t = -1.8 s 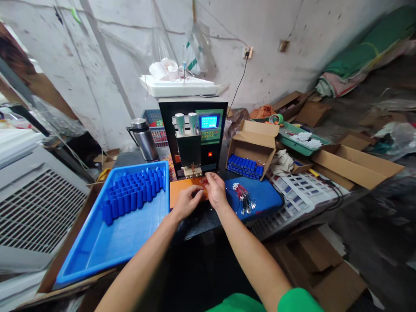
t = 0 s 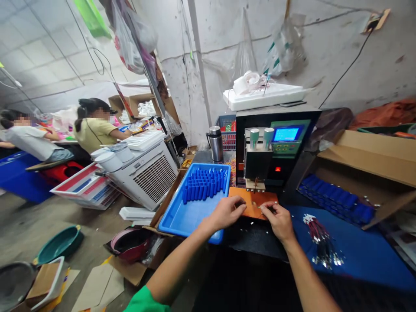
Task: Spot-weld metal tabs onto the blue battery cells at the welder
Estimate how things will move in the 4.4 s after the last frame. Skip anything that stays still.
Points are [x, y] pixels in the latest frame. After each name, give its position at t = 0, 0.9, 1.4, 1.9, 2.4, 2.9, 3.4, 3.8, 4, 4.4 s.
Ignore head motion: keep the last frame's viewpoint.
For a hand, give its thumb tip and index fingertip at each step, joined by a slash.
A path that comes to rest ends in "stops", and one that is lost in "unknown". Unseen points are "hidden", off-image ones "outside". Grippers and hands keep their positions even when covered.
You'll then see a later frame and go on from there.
blue battery cell: [185, 196] [192, 194] [264, 192] [261, 191] [260, 190] [260, 190] [262, 191] [262, 192] [268, 193] [269, 193]
red and black wire lead with metal tabs: [257, 206] [260, 202] [265, 196] [260, 189] [259, 186] [259, 186] [259, 186] [259, 191] [264, 191] [264, 191]
left hand: [244, 206]/[245, 207] [197, 196]/[194, 187] [261, 197]/[258, 195] [257, 194]/[258, 189] [257, 194]/[258, 188] [257, 194]/[258, 186] [257, 194]/[259, 189] [258, 194]/[258, 190] [252, 193]/[252, 189] [251, 202]/[250, 202]
right hand: [261, 206]/[262, 208] [263, 201]/[263, 204] [269, 192]/[269, 195] [262, 186]/[261, 189] [258, 186]/[256, 189] [257, 185]/[255, 187] [259, 188]/[257, 189] [261, 192]/[262, 198] [264, 191]/[266, 198] [267, 190]/[267, 198]

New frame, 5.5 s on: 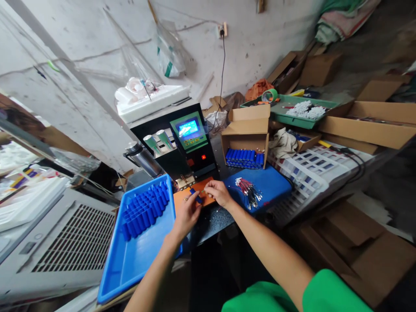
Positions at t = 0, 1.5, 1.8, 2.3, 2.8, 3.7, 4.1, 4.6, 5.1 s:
blue battery cell: [196, 196] [192, 193] [192, 193] [192, 193] [191, 193] [198, 190] [248, 164] [258, 153] [256, 157]
left hand: [200, 205]/[201, 192] [196, 194]/[197, 188] [196, 195]/[197, 188] [196, 194]/[197, 188] [197, 194]/[198, 190] [198, 194]/[198, 189] stops
right hand: [206, 188]/[206, 191] [195, 186]/[196, 190] [195, 187]/[195, 190] [195, 187]/[195, 190] [194, 187]/[195, 190] [196, 193]/[198, 191] [242, 162]/[242, 157] [267, 152]/[265, 153] [261, 158]/[258, 160]

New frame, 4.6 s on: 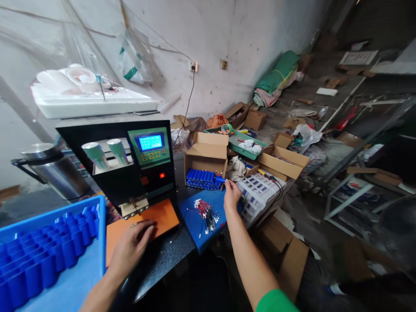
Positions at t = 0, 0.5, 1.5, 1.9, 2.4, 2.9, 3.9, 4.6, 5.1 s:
red and black wire lead with metal tabs: hidden hidden hidden hidden hidden hidden [161, 223] [155, 234] [153, 240]
left hand: [154, 227]/[155, 224] [154, 228]/[156, 225] [156, 227]/[157, 225] [156, 228]/[156, 226] [157, 229]/[159, 229] [156, 230]/[158, 230] [157, 234]/[158, 234] [152, 236]/[153, 237] outside
right hand: [228, 179]/[225, 179] [222, 184]/[219, 186] [217, 185]/[216, 180] [215, 180]/[212, 176] [210, 187]/[208, 182] [193, 209]/[192, 212] unknown

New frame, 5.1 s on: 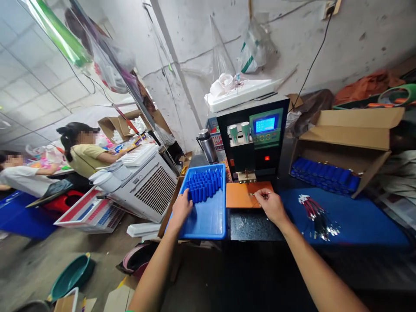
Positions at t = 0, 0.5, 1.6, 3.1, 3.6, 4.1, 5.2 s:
blue battery cell: [189, 196] [188, 196] [249, 182] [248, 183] [249, 182] [254, 183] [255, 186]
red and black wire lead with metal tabs: [253, 194] [254, 193] [253, 180] [252, 178] [252, 181] [256, 182] [260, 186]
left hand: [191, 198]/[189, 188] [196, 195]/[192, 189] [253, 187]/[254, 182] [253, 186]/[253, 178] [253, 186]/[253, 183] [243, 191]/[243, 190] [251, 196]/[255, 184]
right hand: [254, 192]/[256, 196] [255, 190]/[257, 194] [254, 179]/[253, 181] [251, 179]/[249, 179] [253, 183]/[255, 188] [256, 182]/[259, 189] [261, 183]/[261, 187]

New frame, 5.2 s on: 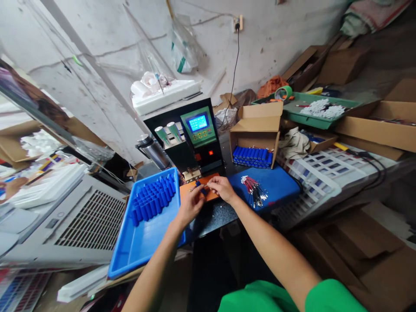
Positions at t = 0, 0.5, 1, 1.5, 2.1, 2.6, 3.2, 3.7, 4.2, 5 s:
blue battery cell: [201, 188] [195, 187] [197, 186] [197, 186] [197, 186] [197, 186] [196, 188] [216, 178] [263, 151] [263, 149]
left hand: [203, 198]/[205, 185] [202, 188]/[202, 187] [204, 187]/[204, 187] [203, 188]/[204, 186] [202, 188]/[203, 184] [202, 188]/[203, 184] [203, 189]/[203, 185] [207, 189]/[205, 183] stops
right hand: [208, 183]/[209, 186] [208, 181]/[210, 185] [207, 180]/[209, 184] [200, 180]/[202, 183] [199, 180]/[200, 183] [199, 180]/[201, 185] [200, 184]/[200, 185] [219, 176]/[217, 177] [263, 153]/[266, 147] [266, 157]/[265, 149]

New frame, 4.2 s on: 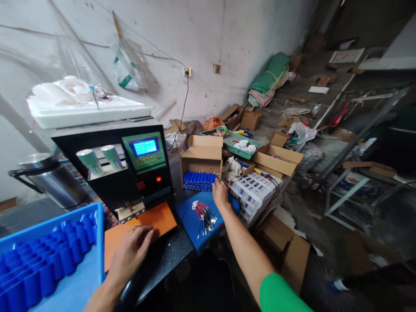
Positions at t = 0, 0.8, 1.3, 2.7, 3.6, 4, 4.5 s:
left hand: [153, 233]/[153, 230] [156, 234]/[156, 232] [157, 234]/[157, 233] [158, 236]/[161, 237] [159, 240]/[160, 238] [158, 241]/[161, 239] [156, 238]/[162, 238]
right hand: [215, 183]/[216, 177] [217, 186]/[215, 178] [217, 186]/[216, 176] [185, 234]/[184, 236] [175, 252]/[175, 247] [172, 252]/[173, 252] [165, 221]/[171, 225]

